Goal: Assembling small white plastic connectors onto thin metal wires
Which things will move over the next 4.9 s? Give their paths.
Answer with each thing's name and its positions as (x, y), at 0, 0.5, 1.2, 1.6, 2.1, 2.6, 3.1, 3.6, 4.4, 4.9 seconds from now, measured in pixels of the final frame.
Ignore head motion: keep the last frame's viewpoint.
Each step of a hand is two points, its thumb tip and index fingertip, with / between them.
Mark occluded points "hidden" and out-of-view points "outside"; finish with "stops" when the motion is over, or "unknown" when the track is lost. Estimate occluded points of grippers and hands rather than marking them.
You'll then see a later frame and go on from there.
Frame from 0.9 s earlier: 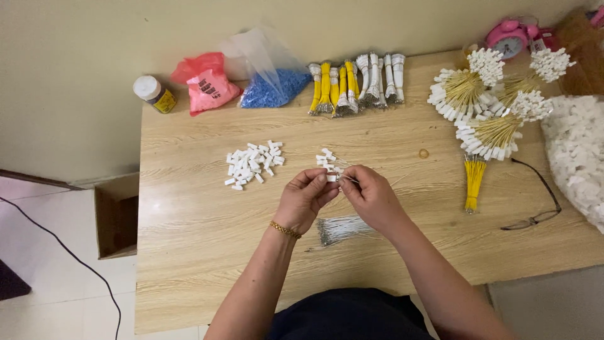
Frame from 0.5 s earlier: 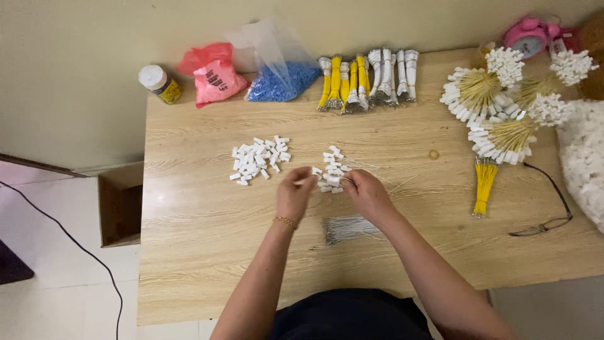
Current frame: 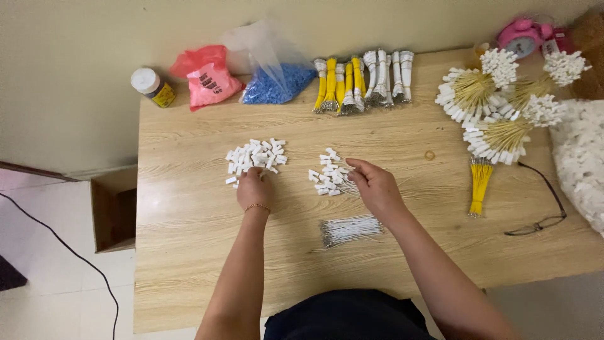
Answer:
small white plastic connector: hidden (324, 182) (329, 178) (331, 179) (333, 180) (334, 181) (335, 183) (335, 178) (374, 204) (367, 187)
thin white wire: hidden (359, 183) (362, 184) (357, 186) (359, 188) (357, 187) (351, 187) (349, 182) (382, 198) (378, 187)
left hand: (265, 177)/(262, 174) (324, 183)/(325, 174) (330, 182)/(328, 170) (326, 181)/(326, 170) (326, 180)/(327, 171) (326, 181)/(327, 172) (328, 181)/(328, 175) (329, 178)/(329, 172) (328, 171)/(326, 162) (278, 191)/(278, 184)
right hand: (353, 175)/(346, 164) (350, 185)/(347, 180) (351, 185)/(351, 182) (347, 188)/(347, 182) (350, 189)/(350, 184) (349, 186)/(344, 181) (347, 186)/(345, 185) (345, 184)/(345, 181) (379, 205)/(376, 198) (373, 191)/(371, 183)

